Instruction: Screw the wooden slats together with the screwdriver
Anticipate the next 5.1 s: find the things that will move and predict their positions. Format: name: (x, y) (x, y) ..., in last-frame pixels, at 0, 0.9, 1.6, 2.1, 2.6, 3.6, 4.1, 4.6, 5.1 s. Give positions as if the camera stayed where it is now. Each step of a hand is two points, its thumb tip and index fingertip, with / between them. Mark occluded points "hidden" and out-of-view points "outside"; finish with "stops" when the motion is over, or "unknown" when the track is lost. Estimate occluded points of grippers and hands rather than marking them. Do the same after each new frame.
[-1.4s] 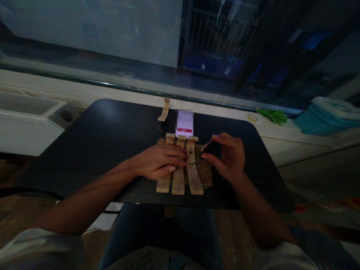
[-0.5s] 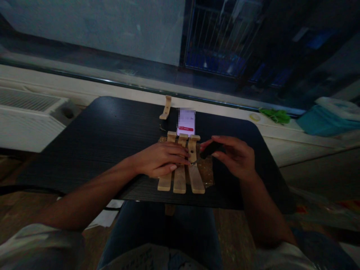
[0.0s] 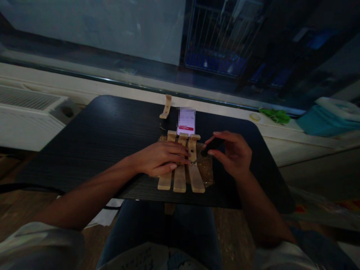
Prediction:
right hand: (206, 153)/(213, 135) (214, 155)/(215, 137) (206, 156)/(217, 138) (209, 159)/(211, 141) (209, 155)/(211, 137) (203, 158)/(215, 140) (216, 154)/(213, 141) (213, 157)/(216, 142) (209, 158)/(220, 142)

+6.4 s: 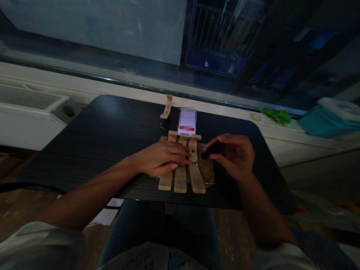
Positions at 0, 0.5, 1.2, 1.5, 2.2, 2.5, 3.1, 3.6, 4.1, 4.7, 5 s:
right hand: (208, 158)/(221, 140) (206, 156)/(220, 138) (210, 157)/(212, 140) (207, 156)/(212, 138) (204, 158)/(216, 140) (205, 161)/(211, 145) (210, 159)/(217, 142) (207, 159)/(220, 141) (218, 155)/(213, 141) (211, 157)/(216, 141) (210, 158)/(221, 141)

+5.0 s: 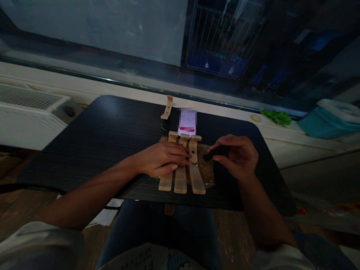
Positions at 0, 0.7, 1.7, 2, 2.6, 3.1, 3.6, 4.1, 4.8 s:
right hand: (210, 159)/(221, 142) (217, 159)/(213, 141) (208, 160)/(216, 145) (208, 160)/(214, 146) (211, 159)/(215, 141) (205, 162)/(216, 144) (209, 161)/(215, 143) (210, 159)/(216, 142) (205, 159)/(219, 145)

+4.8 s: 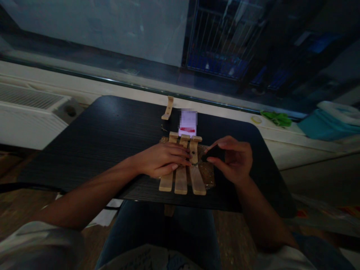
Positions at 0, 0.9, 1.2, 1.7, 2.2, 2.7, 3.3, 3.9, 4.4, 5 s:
right hand: (206, 160)/(220, 146) (210, 163)/(219, 148) (206, 163)/(222, 148) (215, 160)/(219, 145) (211, 160)/(216, 144) (210, 157)/(220, 142) (216, 157)/(216, 145) (212, 161)/(221, 146) stops

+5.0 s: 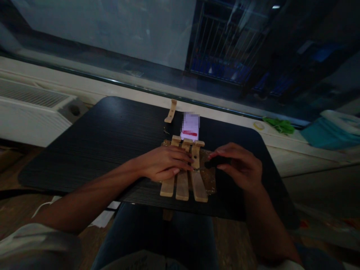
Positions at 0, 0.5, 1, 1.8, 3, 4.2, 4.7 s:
left hand: (179, 172)/(194, 173) (179, 172)/(194, 173) (181, 171)/(194, 172) (188, 165)/(195, 171) (180, 167)/(193, 172) (182, 169)/(193, 172) (183, 169)/(194, 173)
right hand: (215, 167)/(217, 152) (210, 168)/(219, 153) (218, 166)/(216, 152) (209, 162)/(219, 151) (210, 168)/(214, 154) (211, 163)/(212, 148) (206, 156)/(206, 142)

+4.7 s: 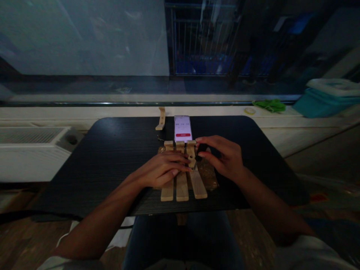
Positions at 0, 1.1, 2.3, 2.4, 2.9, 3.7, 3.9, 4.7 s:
right hand: (198, 154)/(193, 141) (201, 164)/(199, 151) (198, 163)/(197, 144) (198, 165)/(193, 147) (202, 158)/(194, 145) (207, 156)/(196, 137) (206, 157)/(196, 135) (200, 158)/(197, 143)

